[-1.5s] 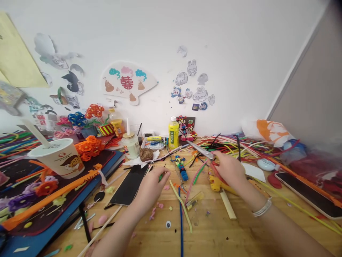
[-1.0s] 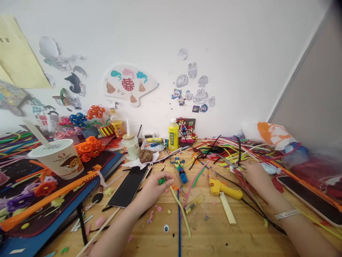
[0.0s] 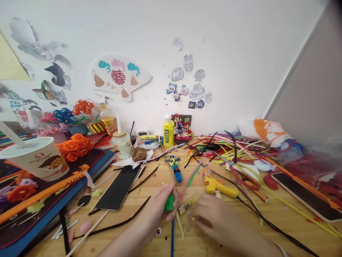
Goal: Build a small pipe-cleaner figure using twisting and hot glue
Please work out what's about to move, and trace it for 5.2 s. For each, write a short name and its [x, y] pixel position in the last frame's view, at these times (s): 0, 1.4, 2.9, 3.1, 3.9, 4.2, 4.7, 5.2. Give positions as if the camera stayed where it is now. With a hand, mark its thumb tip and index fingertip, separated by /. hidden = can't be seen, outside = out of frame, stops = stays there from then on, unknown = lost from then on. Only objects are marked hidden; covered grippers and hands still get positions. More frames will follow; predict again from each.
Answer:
yellow hot glue gun: [216, 186] [226, 185] [221, 193] [220, 188] [222, 183] stops
green pipe-cleaner arm piece: [169, 203] [174, 189] [175, 191] [175, 190] [177, 188] [180, 195] [187, 206] [187, 207]
left hand: [176, 185]/[176, 199] [182, 188]/[180, 188] [181, 192]/[180, 191] [180, 189]/[179, 188] [178, 188]/[179, 187] [182, 196]/[184, 196] [192, 207]/[193, 212] [191, 209]/[193, 213]
right hand: [196, 216]/[195, 221] [229, 189]/[218, 197] [218, 198]/[211, 196] [214, 192]/[217, 190] [192, 228]/[191, 228] [194, 213]/[194, 215] [200, 207]/[197, 207] [199, 208]/[197, 208]

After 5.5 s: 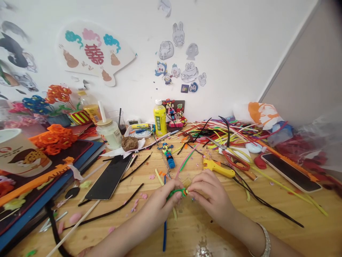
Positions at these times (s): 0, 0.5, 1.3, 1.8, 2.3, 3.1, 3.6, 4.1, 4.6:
yellow hot glue gun: [213, 166] [213, 166] [213, 166] [213, 166] [213, 166] [213, 166] [211, 161] [212, 157] [207, 171]
green pipe-cleaner arm piece: [178, 192] [178, 192] [179, 193] [172, 179] [161, 172] [170, 183] [164, 180] [154, 167] [158, 172]
green pipe-cleaner arm piece: hidden hidden hidden [170, 196] [178, 187] [175, 185] [169, 179] [159, 166] [164, 172]
left hand: [181, 193]/[184, 198] [183, 194]/[186, 197] [183, 195]/[185, 197] [173, 180]/[177, 185] [166, 177]/[170, 180] [176, 190]/[176, 193] [168, 180]/[170, 182] [158, 169]/[160, 172] [162, 174]/[166, 174]
right hand: [190, 192]/[188, 193] [191, 194]/[187, 194] [193, 194]/[190, 195] [174, 201]/[174, 192] [179, 187]/[174, 185] [186, 178]/[181, 175] [215, 166]/[213, 158] [210, 160]/[203, 164] [205, 173]/[202, 183]

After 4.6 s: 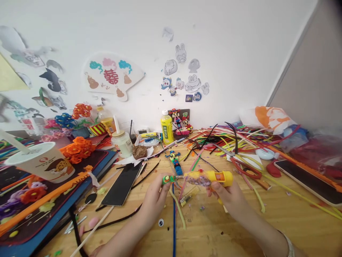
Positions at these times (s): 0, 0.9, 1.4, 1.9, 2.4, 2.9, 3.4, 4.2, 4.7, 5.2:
yellow hot glue gun: [212, 178] [212, 178] [210, 177] [217, 166] [220, 168] stops
green pipe-cleaner arm piece: [167, 179] [167, 179] [165, 179] [148, 167] [153, 169] [163, 178] [172, 185] stops
green pipe-cleaner arm piece: [172, 179] [173, 180] [171, 179] [155, 165] [160, 167] [170, 178] [179, 186] stops
left hand: [170, 181]/[174, 181] [170, 182]/[175, 181] [169, 181]/[173, 181] [155, 168]/[156, 173] [158, 170]/[159, 176] [169, 179]/[172, 182] [176, 189]/[181, 188] [176, 189]/[181, 188] [177, 188]/[180, 192] [176, 189]/[180, 191]
right hand: [211, 181]/[209, 191] [209, 182]/[212, 192] [206, 180]/[208, 185] [221, 168]/[219, 161] [164, 207]/[164, 205] [185, 178]/[184, 179] [184, 181]/[184, 184] [184, 183]/[184, 187] [185, 181]/[184, 184] [186, 183]/[184, 187]

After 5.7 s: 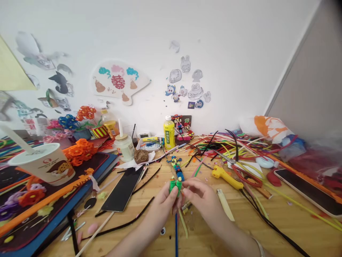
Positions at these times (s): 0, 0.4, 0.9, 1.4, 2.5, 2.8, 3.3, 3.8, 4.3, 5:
yellow hot glue gun: [222, 174] [222, 174] [222, 174] [222, 174] [219, 167] [221, 155] [213, 169] [211, 174] stops
green pipe-cleaner arm piece: [173, 185] [162, 176] [181, 203] [198, 187] [205, 222] stops
green pipe-cleaner arm piece: [178, 186] [168, 176] [188, 213] [185, 216] [165, 184] [165, 184] [170, 187] [180, 190] stops
left hand: [180, 185]/[181, 195] [170, 176]/[170, 184] [187, 211]/[186, 215] [182, 212]/[181, 217] [169, 176]/[168, 177] [167, 175]/[165, 177] [170, 178]/[168, 178] [176, 183]/[174, 183] [177, 187]/[175, 186] [180, 187]/[178, 184]
right hand: [185, 188]/[182, 185] [220, 162]/[216, 168] [187, 193]/[180, 190] [194, 194]/[192, 194] [226, 172]/[224, 164] [220, 159]/[222, 152] [219, 174]/[214, 163] [186, 199]/[183, 191] [186, 197]/[185, 195] [186, 195]/[185, 195]

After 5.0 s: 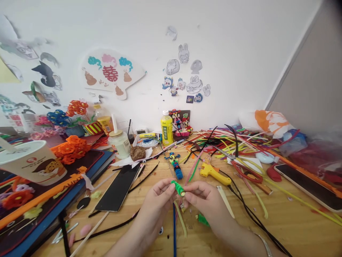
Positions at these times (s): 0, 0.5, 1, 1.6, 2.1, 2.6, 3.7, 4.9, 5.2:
yellow hot glue gun: [211, 171] [211, 168] [211, 167] [225, 152] [202, 174] [204, 173] [204, 174] [212, 164] [214, 165]
green pipe-cleaner arm piece: [178, 188] [175, 185] [171, 184] [167, 182] [167, 183] [171, 182] [170, 183] [168, 180] [163, 176]
left hand: [177, 186]/[176, 182] [175, 182]/[174, 183] [172, 179]/[174, 180] [166, 177]/[169, 180] [167, 178]/[169, 181] [171, 181]/[171, 178] [172, 181]/[171, 180] [169, 179]/[167, 176] [165, 174]/[162, 175]
right hand: [184, 195]/[183, 194] [197, 177]/[195, 174] [216, 170]/[215, 163] [220, 156]/[215, 160] [200, 175]/[199, 181] [200, 174]/[201, 184] [201, 175]/[205, 186] [210, 166]/[214, 158] [211, 166]/[213, 159]

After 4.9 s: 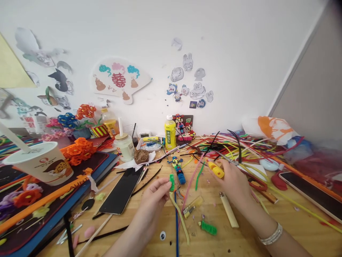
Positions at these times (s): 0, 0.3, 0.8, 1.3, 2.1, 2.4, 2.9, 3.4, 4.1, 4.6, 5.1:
yellow hot glue gun: [216, 169] [217, 170] [222, 178] stops
green pipe-cleaner arm piece: [172, 183] [167, 180] [165, 178] [163, 178] [164, 179] [165, 180] [167, 182] [169, 179] [173, 176] [172, 175] [174, 177]
pipe-cleaner figure with blue hat: [178, 171] [178, 171] [176, 169] [176, 163] [179, 171] [177, 173] [172, 173] [170, 174] [177, 167] stops
left hand: [173, 183]/[170, 180] [169, 178]/[165, 179] [166, 176]/[163, 175] [164, 177]/[163, 175] [166, 175]/[164, 172] [166, 176]/[165, 174] [169, 178]/[168, 178] unknown
right hand: [213, 171]/[217, 163] [214, 172]/[216, 165] [179, 175]/[185, 180] [180, 166]/[182, 173] [173, 185]/[175, 177] [174, 187]/[177, 180] [171, 189]/[175, 184] [170, 191]/[173, 185] [173, 185]/[176, 180] [172, 184]/[173, 178] [172, 186]/[173, 179]

